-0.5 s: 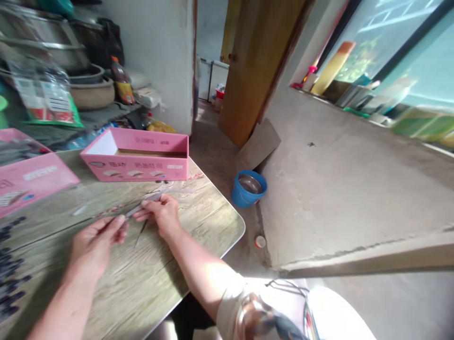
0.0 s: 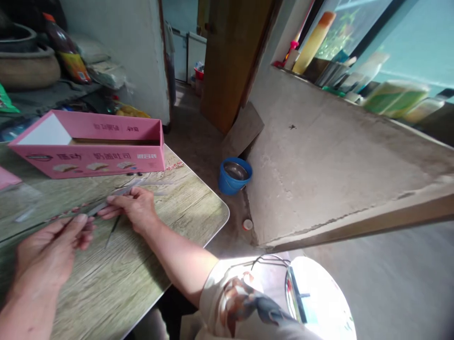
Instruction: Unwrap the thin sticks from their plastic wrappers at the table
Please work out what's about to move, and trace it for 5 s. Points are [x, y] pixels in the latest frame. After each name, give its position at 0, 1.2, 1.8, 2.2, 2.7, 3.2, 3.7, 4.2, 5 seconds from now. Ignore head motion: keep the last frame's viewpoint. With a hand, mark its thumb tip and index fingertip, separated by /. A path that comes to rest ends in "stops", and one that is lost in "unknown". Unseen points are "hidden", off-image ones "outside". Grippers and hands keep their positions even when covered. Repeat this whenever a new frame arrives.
translucent gray pen: [106, 203] [111, 199] [114, 198] [114, 199] [102, 208] [130, 194] [150, 186] [149, 185] [105, 205]
right hand: [102, 200]/[112, 202] [101, 202]/[114, 202] [104, 203]/[116, 201] [105, 201]/[113, 201] [104, 199]/[111, 203] [129, 184]/[140, 193] [150, 178]/[156, 187] [149, 178]/[155, 188] [93, 205]/[100, 210]

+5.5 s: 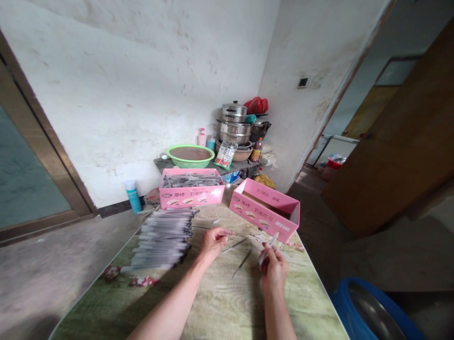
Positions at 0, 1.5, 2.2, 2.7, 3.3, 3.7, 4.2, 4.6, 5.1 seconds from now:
translucent gray pen: [268, 248] [251, 249] [236, 249] [238, 249] [238, 251] [170, 214] [162, 218] hidden hidden
small clear pen tip: [216, 221] [233, 234] [228, 236] hidden hidden hidden hidden hidden hidden
left hand: [229, 239]/[231, 234] [234, 235]/[236, 234] [231, 231]/[233, 231] [234, 233]/[235, 230] [230, 228]/[233, 228] [161, 215]/[164, 211] [147, 226]/[148, 220] [160, 221]/[161, 213] [228, 232]/[235, 227]
right hand: [266, 244]/[264, 248] [250, 246]/[245, 252] [239, 254]/[241, 267] [240, 252]/[237, 262] [244, 248]/[237, 255] [277, 244]/[271, 243] [283, 249]/[282, 245] [270, 252]/[268, 244] [258, 252]/[254, 250]

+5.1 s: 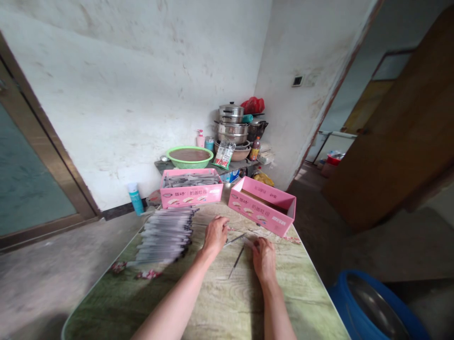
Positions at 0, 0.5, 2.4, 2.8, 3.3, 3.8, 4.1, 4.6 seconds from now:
translucent gray pen: hidden [264, 235] [255, 238] [273, 239] [275, 238] [275, 237] [276, 238] [272, 238]
left hand: [227, 227]/[233, 223] [224, 234]/[231, 231] [235, 226]/[237, 216] [258, 238]/[265, 229] [256, 229]/[262, 229] unknown
right hand: [256, 246]/[253, 244] [267, 238]/[267, 234] [261, 237]/[260, 236] [281, 242]/[282, 243] [284, 243]/[284, 244] [284, 243]/[284, 245] [284, 243]/[286, 245] [278, 240]/[279, 241]

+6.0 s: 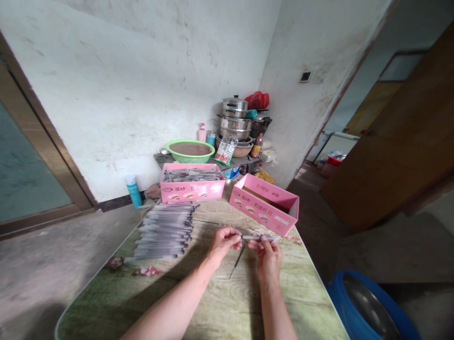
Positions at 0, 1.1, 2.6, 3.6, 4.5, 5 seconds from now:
translucent gray pen: [259, 238] [258, 237] [256, 238] [268, 243] [263, 243] [263, 243]
left hand: [242, 236]/[241, 236] [242, 235]/[241, 238] [242, 234]/[240, 227] [225, 229]/[228, 222] [201, 180]/[204, 179] [194, 177]/[198, 175]

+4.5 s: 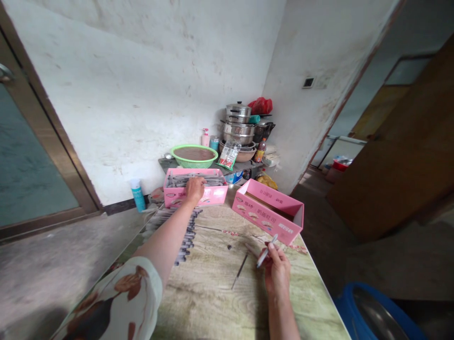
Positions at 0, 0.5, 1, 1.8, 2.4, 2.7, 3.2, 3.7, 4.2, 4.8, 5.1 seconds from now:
translucent gray pen: [267, 251] [266, 251] [265, 251] [261, 251] [260, 251] [261, 251] [261, 251] [258, 250] [247, 256] [236, 252] [235, 250]
small clear pen tip: hidden hidden hidden hidden hidden hidden hidden [195, 169] [234, 235] [226, 235] hidden
left hand: [204, 185]/[207, 184] [196, 182]/[201, 180] [190, 178]/[194, 174] [220, 186]/[223, 186] [219, 183]/[220, 182] [190, 179]/[193, 177] [191, 181]/[196, 180] [196, 171]/[199, 168] [234, 236]/[236, 233] [225, 229]/[229, 232] [230, 232]/[232, 234]
right hand: [269, 245]/[267, 244] [269, 245]/[267, 245] [268, 245]/[266, 244] [264, 244]/[263, 245] [263, 243]/[261, 245] [264, 244]/[261, 244] [264, 244]/[262, 244] [261, 244]/[257, 243] [250, 247]/[245, 247] [240, 254]/[236, 265] [239, 254]/[235, 266]

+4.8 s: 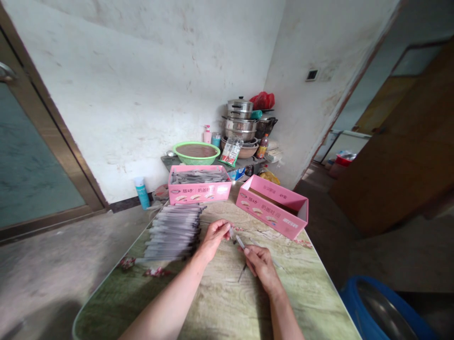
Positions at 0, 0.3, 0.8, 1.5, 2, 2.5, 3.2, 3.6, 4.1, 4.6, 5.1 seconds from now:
translucent gray pen: [243, 246] [241, 245] [244, 244] [195, 209] [179, 209] hidden hidden hidden hidden hidden hidden
thin black pen refill: [242, 273] [242, 273] [242, 273] [242, 273] [242, 273] [242, 273] [241, 266] [247, 258] [258, 251] hidden hidden
left hand: [231, 224]/[234, 227] [236, 228]/[238, 230] [240, 232]/[239, 232] [186, 203]/[185, 201] [168, 209]/[166, 206] [207, 212]/[210, 208] [242, 261]/[243, 252] [240, 261]/[248, 255] [245, 258]/[251, 254] [249, 240]/[254, 236] [235, 231]/[237, 227]
right hand: [246, 249]/[242, 259] [245, 249]/[241, 260] [249, 247]/[241, 254] [293, 243]/[286, 241] [268, 253]/[267, 254] [273, 242]/[274, 251] [277, 241]/[277, 247] [275, 241]/[275, 245] [280, 242]/[282, 246] [261, 243]/[262, 244] [267, 245]/[268, 244]

